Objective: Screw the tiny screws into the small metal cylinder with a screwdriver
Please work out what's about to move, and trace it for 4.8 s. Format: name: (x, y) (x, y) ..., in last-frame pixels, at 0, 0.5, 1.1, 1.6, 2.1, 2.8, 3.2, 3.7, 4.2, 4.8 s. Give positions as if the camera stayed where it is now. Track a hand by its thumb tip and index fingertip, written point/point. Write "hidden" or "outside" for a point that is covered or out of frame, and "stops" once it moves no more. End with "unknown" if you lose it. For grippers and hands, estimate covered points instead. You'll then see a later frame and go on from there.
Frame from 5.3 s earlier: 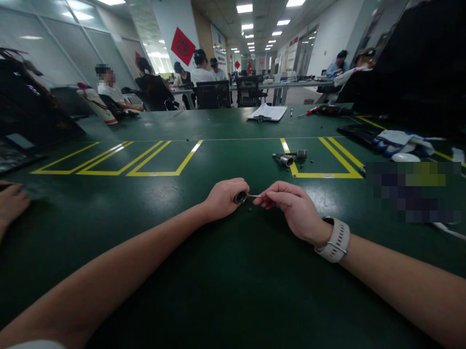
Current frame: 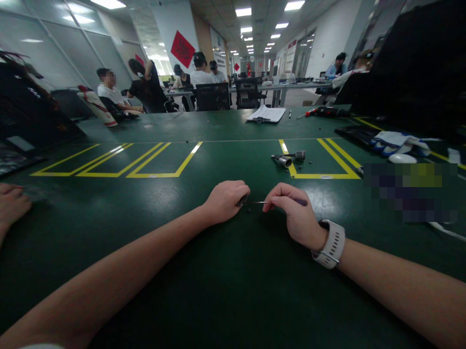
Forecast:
small metal cylinder: (242, 201) (242, 201) (242, 203) (243, 204) (239, 195) (210, 234) (224, 283) (242, 297) (248, 269) (246, 250)
purple-handled screwdriver: (279, 202) (281, 202) (281, 202) (285, 196) (279, 192) (246, 221) (270, 314) (308, 243) (310, 260) (323, 320)
tiny black screw: hidden hidden hidden (258, 201) (257, 202) (257, 202) (257, 202) (257, 202) (280, 295) (278, 294)
left hand: (243, 198)/(244, 200) (243, 198)/(245, 200) (252, 202)/(247, 202) (252, 205)/(247, 205) (249, 199)/(243, 197) (240, 277)/(237, 279) outside (247, 307)/(256, 291) (254, 280)/(259, 258) (249, 264)/(258, 237)
right hand: (271, 197)/(268, 206) (274, 195)/(271, 208) (273, 196)/(271, 207) (280, 188)/(276, 198) (275, 187)/(271, 193) (239, 235)/(234, 222) (268, 348)/(246, 325) (292, 220)/(305, 254) (290, 232)/(311, 275) (293, 298)/(308, 341)

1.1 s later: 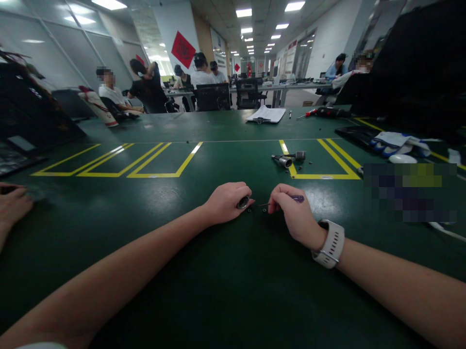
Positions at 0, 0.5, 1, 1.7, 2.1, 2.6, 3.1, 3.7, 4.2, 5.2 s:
small metal cylinder: (242, 203) (243, 204) (239, 195) (211, 234) (224, 282) (243, 297) (249, 269) (247, 250) (248, 252) (248, 256)
purple-handled screwdriver: (281, 202) (285, 197) (279, 192) (246, 221) (270, 313) (308, 243) (310, 260) (323, 319) (303, 306) (294, 330)
tiny black screw: hidden (258, 201) (257, 202) (257, 202) (257, 202) (257, 202) (280, 295) (278, 294) hidden hidden
left hand: (252, 202)/(248, 202) (252, 205)/(248, 205) (250, 199)/(243, 197) (240, 277)/(237, 278) outside (247, 306)/(256, 291) (254, 279)/(259, 258) (249, 264)/(258, 237) (250, 258)/(260, 241) (252, 258)/(264, 246)
right hand: (273, 196)/(271, 207) (280, 189)/(276, 198) (275, 187)/(272, 193) (240, 235)/(234, 222) (268, 347)/(246, 325) (292, 220)/(305, 254) (291, 232)/(311, 275) (293, 297)/(308, 340) (282, 308)/(279, 318) (266, 307)/(277, 326)

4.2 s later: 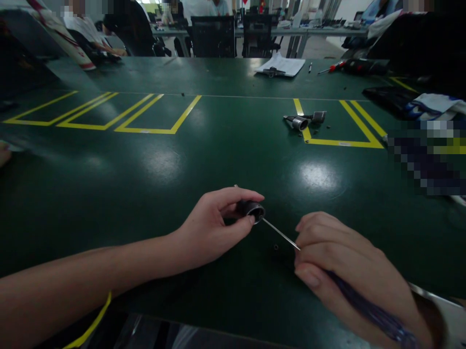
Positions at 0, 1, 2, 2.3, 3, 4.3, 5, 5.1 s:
purple-handled screwdriver: (324, 270) (305, 290) (340, 235) (348, 251) (314, 288) (326, 281) (351, 218) (352, 220)
tiny black screw: (276, 247) (276, 247) (276, 248) (280, 247) (258, 218) hidden hidden hidden
left hand: (255, 218)/(267, 201) (257, 217)/(271, 206) (252, 219)/(264, 196) (253, 220)/(264, 195) (259, 226)/(267, 201) (262, 219)/(264, 208) stops
right hand: (295, 270)/(291, 279) (274, 266)/(282, 283) (309, 214)/(327, 255) (303, 229)/(334, 273) (281, 272)/(290, 283) (293, 268)/(300, 291) (314, 198)/(347, 237) (312, 200)/(340, 237)

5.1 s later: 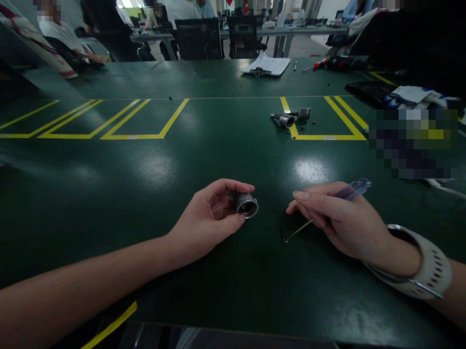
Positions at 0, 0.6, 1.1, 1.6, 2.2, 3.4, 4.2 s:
small metal cylinder: (246, 205) (253, 202) (256, 213) (255, 213) (259, 201) (250, 214) (247, 215)
purple-handled screwdriver: (329, 209) (341, 261) (324, 264) (321, 267) (337, 263) (314, 281) (306, 283)
tiny black screw: (285, 240) (256, 201) hidden hidden hidden hidden hidden
left hand: (249, 219)/(252, 194) (253, 209)/(255, 191) (260, 218)/(263, 200) (261, 220)/(263, 200) (264, 215)/(262, 193) (251, 216)/(263, 201) (245, 212)/(263, 203)
right hand: (293, 193)/(320, 227) (307, 255)/(310, 272) (286, 252)/(293, 268) (286, 255)/(292, 270) (303, 252)/(298, 268) (277, 260)/(288, 281) (268, 264)/(284, 282)

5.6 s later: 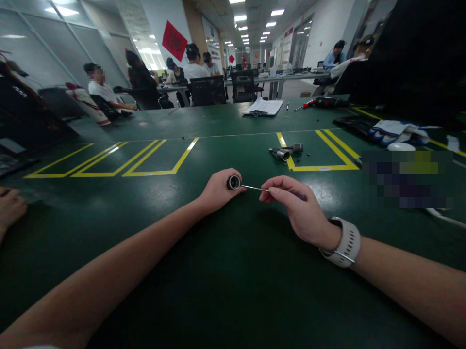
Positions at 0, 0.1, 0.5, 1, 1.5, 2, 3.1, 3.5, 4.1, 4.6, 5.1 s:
small metal cylinder: (233, 182) (234, 185) (238, 192) (238, 194) (239, 197) (240, 195) (239, 192) (242, 188) (240, 191) (242, 199) (242, 198)
purple-handled screwdriver: (277, 192) (277, 196) (273, 208) (271, 198) (271, 200) (276, 202) (277, 203) (279, 204) (278, 201) (274, 208) (277, 207)
left hand: (245, 190)/(239, 183) (246, 191)/(240, 189) (243, 193)/(243, 195) (247, 192)/(243, 196) (244, 194)/(244, 198) (245, 194)/(243, 197) (248, 196)/(244, 194) (242, 194)/(248, 186) (252, 198)/(245, 192) (245, 197)/(245, 201) (243, 197)/(245, 200)
right hand: (269, 189)/(262, 190) (269, 195)/(263, 197) (263, 210)/(256, 211) (271, 194)/(267, 197) (269, 197)/(263, 202) (268, 198)/(262, 204) (275, 197)/(273, 205) (276, 199)/(274, 208) (276, 194)/(271, 202) (263, 205)/(260, 214) (267, 204)/(262, 211)

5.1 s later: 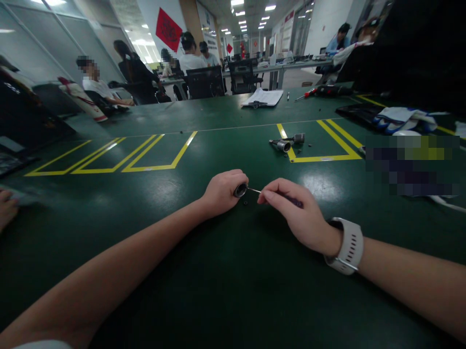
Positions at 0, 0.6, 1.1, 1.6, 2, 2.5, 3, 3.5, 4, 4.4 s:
small metal cylinder: (240, 190) (238, 190) (239, 191) (237, 184) (232, 170) (230, 173) (237, 184) (236, 187) (238, 185) (234, 185)
purple-handled screwdriver: (275, 197) (272, 189) (272, 191) (278, 183) (284, 172) (265, 189) (274, 194) (269, 191) (270, 192) (268, 187)
tiny black screw: hidden hidden hidden (247, 180) (249, 186) (251, 195) (253, 204) stops
left hand: (242, 188)/(243, 191) (243, 188)/(243, 192) (241, 188)/(243, 192) (245, 185)/(240, 184) (231, 177)/(235, 168) (238, 177)/(232, 167) (249, 187)/(243, 187) (249, 186)/(240, 188) stops
right hand: (265, 193)/(260, 202) (271, 183)/(267, 190) (268, 186)/(264, 194) (280, 177)/(276, 183) (275, 174)/(272, 170) (258, 195)/(252, 188) (263, 189)/(256, 198) (266, 184)/(262, 192) (262, 188)/(257, 195) (268, 181)/(262, 188)

